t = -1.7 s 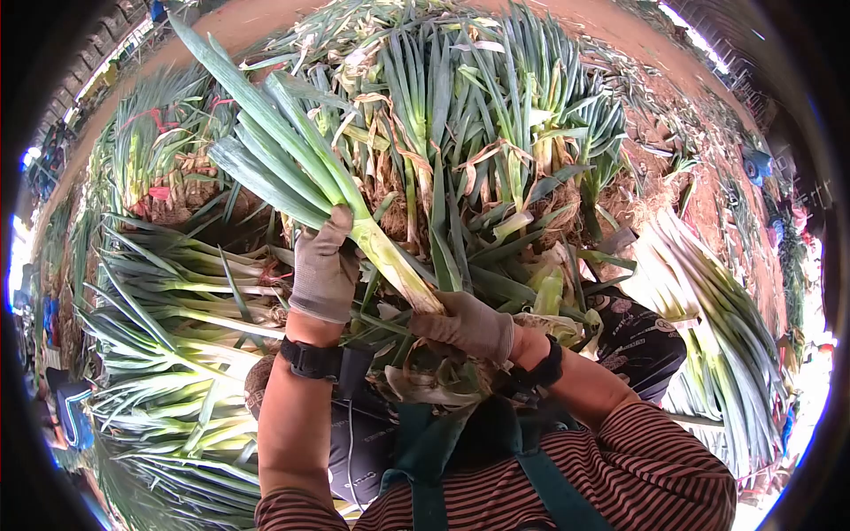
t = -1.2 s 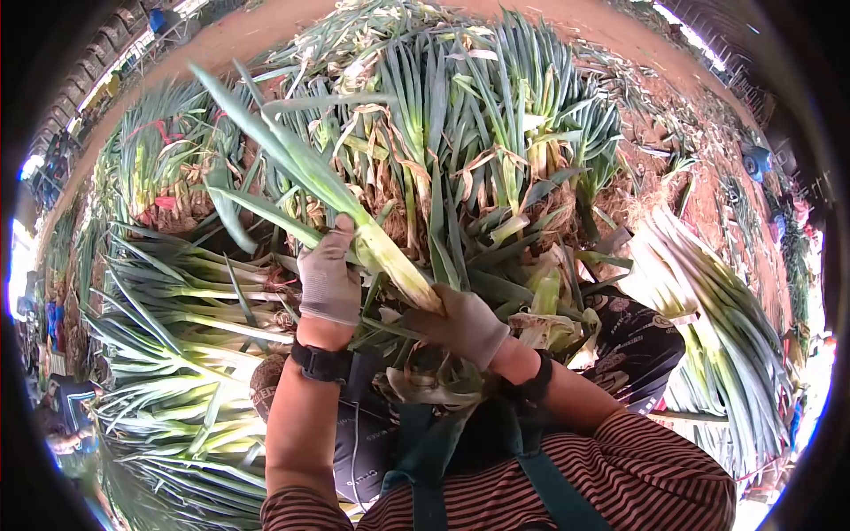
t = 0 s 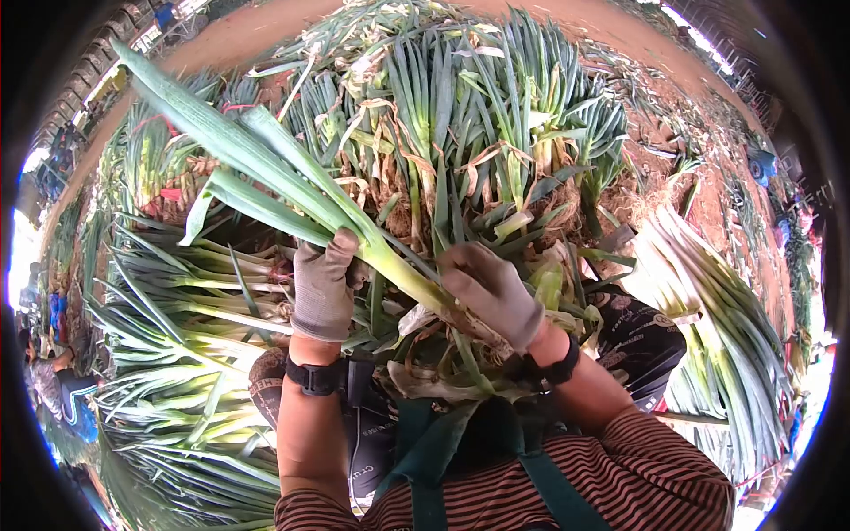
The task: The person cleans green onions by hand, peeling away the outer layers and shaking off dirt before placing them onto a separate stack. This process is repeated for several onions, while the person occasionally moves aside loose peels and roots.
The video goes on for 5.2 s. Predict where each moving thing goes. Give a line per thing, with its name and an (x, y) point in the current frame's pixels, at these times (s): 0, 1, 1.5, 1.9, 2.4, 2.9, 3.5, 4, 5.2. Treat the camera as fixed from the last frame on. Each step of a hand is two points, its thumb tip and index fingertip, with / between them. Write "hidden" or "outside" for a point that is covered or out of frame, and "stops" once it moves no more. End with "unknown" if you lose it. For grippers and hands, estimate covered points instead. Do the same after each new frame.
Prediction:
large green onion: (369, 247) (370, 289) (340, 274) (340, 284) (272, 290) (240, 340) (285, 383) (283, 381) (304, 348)
left hand: (345, 225)/(354, 229) (385, 311)/(387, 257) (281, 244)/(312, 217) (270, 225)/(313, 214) (184, 263)/(212, 266) (207, 356)/(202, 329) (280, 397)/(255, 376) (261, 400)/(257, 369) (282, 348)/(284, 340)
right hand: (449, 275)/(448, 269) (392, 326)/(392, 322) (428, 350)/(410, 351) (408, 341)/(410, 361) (598, 391)/(595, 397) (415, 340)/(412, 306) (355, 260)/(360, 243) (315, 289)/(325, 260) (341, 377)/(343, 358)

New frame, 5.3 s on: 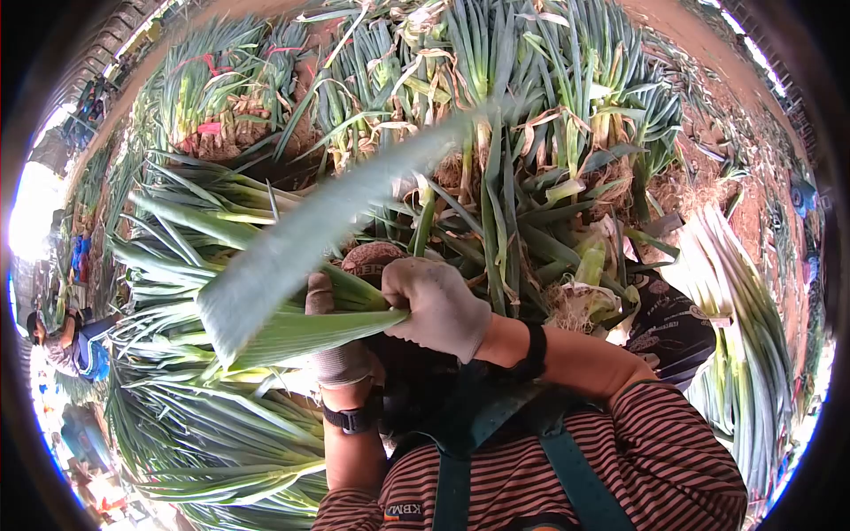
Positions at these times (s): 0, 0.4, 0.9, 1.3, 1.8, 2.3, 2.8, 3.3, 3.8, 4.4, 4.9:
large green onion: (348, 288) (308, 300) (317, 337) (328, 364) (316, 373) (302, 356) (321, 309) (329, 299) (314, 304) (311, 309) (330, 322)
left hand: (326, 279)/(320, 273) (220, 316)/(225, 296) (206, 366)/(224, 339) (204, 380)/(251, 382) (184, 357)/(213, 396) (149, 378)/(197, 363) (222, 317)/(262, 295) (281, 301)/(265, 266) (286, 312)/(256, 282) (248, 339)/(230, 308) (309, 329)/(298, 310)
right hand: (387, 313)/(398, 297) (535, 231)/(552, 206) (377, 345)/(376, 315) (396, 325)/(391, 315) (569, 229)/(578, 209) (387, 348)/(385, 321) (420, 345)/(425, 334) (426, 320)/(420, 283) (409, 327)/(414, 324) (474, 277)/(472, 245) (425, 295)/(427, 290)

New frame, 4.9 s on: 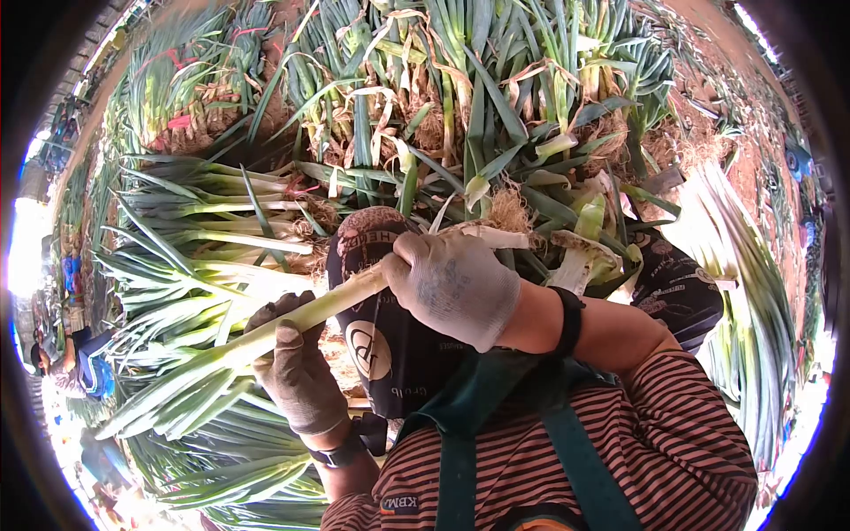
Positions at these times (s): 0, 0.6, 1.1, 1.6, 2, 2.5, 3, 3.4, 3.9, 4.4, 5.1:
large green onion: (305, 316) (307, 326) (317, 336) (320, 353) (349, 347) (400, 353) (368, 378) (312, 309) (340, 268) (352, 251) (354, 228)
left hand: (283, 326)/(272, 305) (292, 344)/(275, 319) (300, 369)/(269, 340) (347, 389)/(300, 379) (361, 394)/(332, 415) (422, 433)/(412, 431) (328, 426)/(326, 437) (195, 291)/(214, 269) (273, 204)/(289, 212) (286, 194)/(298, 208) (290, 187)/(306, 185)
right hand: (409, 273)/(411, 267) (400, 291)/(406, 286) (437, 238)/(466, 220) (395, 296)/(402, 286) (463, 193)/(447, 214) (512, 168)/(520, 162) (534, 176)/(530, 156) (497, 317)/(477, 303) (534, 334)/(498, 332) (533, 309)/(499, 312) (543, 325)/(530, 305)

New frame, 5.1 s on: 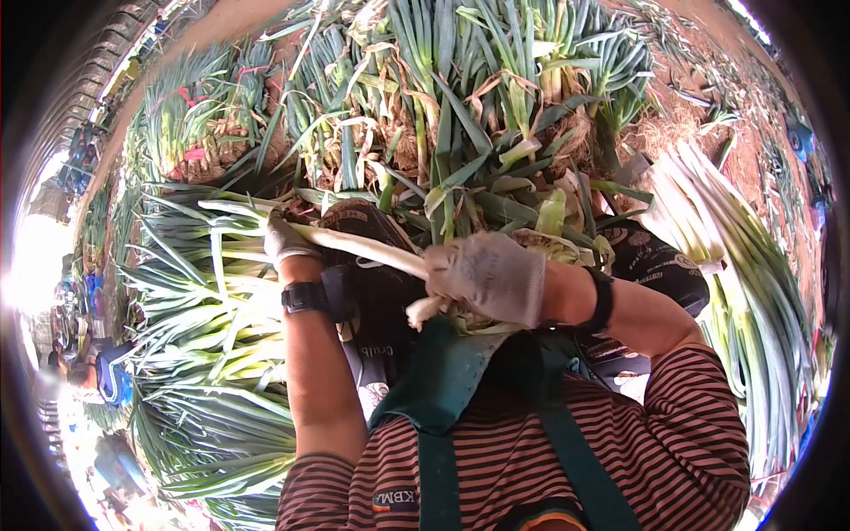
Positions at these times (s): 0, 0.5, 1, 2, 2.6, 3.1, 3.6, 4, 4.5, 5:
large green onion: (325, 238) (304, 240) (284, 278) (288, 292) (292, 289) (296, 290) (224, 307) hidden hidden hidden
green onion with withered leaves: (426, 96) (426, 96) (426, 96) (426, 96) (426, 96) (426, 96) (426, 96) (426, 94) (395, 88) (315, 134)
left hand: (273, 206)/(286, 205) (256, 243)/(271, 225) (257, 274)/(254, 264) (257, 288)/(247, 277) (253, 292)/(255, 281) (238, 307)/(237, 297) (161, 312)/(165, 312) (251, 208)/(253, 198) (288, 194)/(294, 193) (305, 171)/(309, 161)
right hand: (454, 304)/(437, 284) (502, 253)/(519, 230) (362, 248)/(360, 216) (344, 241)/(344, 226) (447, 142)/(435, 150) (440, 203)/(438, 158) (459, 189)/(464, 176) (427, 136)/(436, 127) (381, 115)/(394, 124) (364, 209)/(381, 178)

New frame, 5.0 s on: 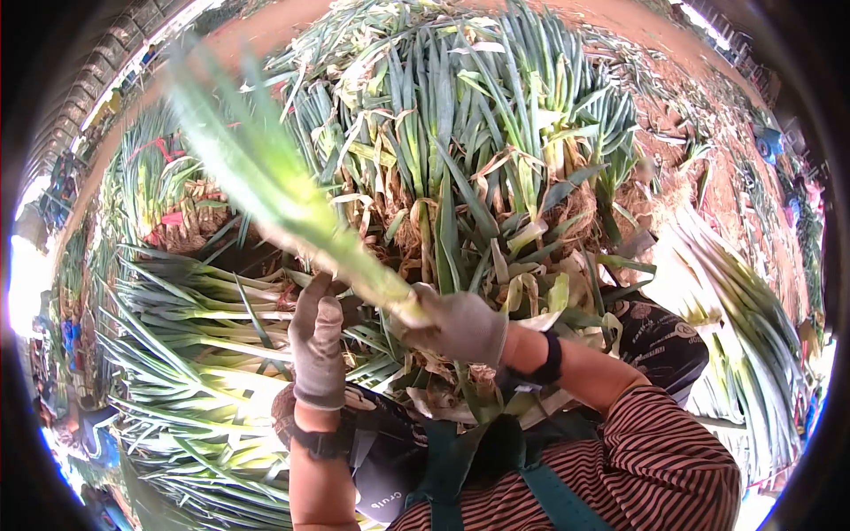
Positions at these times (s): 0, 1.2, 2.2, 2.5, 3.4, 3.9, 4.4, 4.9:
green onion with withered leaves: (339, 252) (404, 294) (480, 288) (548, 212) (513, 299) (556, 262) (698, 123) hidden
broken onion stalk with roots: hidden (501, 233) (563, 255) (563, 255) (563, 255) (563, 255) (563, 255) (478, 268)
left hand: (336, 305)/(332, 284) (389, 301)/(401, 314) (426, 294)/(438, 302) (402, 350)/(400, 350) (375, 309)/(382, 290) (333, 198)/(371, 218) (419, 288)/(427, 300) (345, 247)/(350, 231)
right hand: (403, 340)/(414, 298) (510, 262)/(529, 236) (466, 312)/(447, 294) (532, 229)/(522, 218) (514, 319)/(515, 290) (538, 297)/(518, 294) (707, 118)/(692, 117) (467, 278)/(484, 274)

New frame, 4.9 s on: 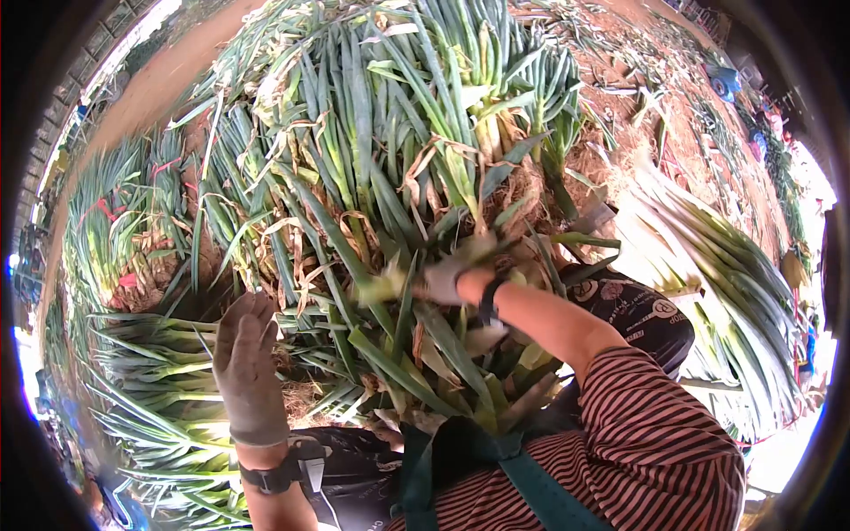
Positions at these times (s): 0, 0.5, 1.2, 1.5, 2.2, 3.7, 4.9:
slender green onion: hidden (404, 200) (354, 155) (316, 246) (275, 386) (247, 396) (256, 405)
broken onion stalk with roots: (414, 283) (364, 313) (364, 313) (364, 313) hidden hidden hidden
left hand: (246, 319)/(251, 296) (245, 322)/(258, 312) (245, 323)/(259, 319) (252, 308)/(279, 294) (276, 384)/(284, 370) (218, 387)/(222, 391) (232, 433)/(226, 356)
right hand: (407, 293)/(429, 280) (389, 240)/(396, 245) (372, 213)/(380, 214) (395, 353)/(404, 328) (340, 385)/(328, 365) (435, 268)/(431, 255) (316, 399)/(310, 403)

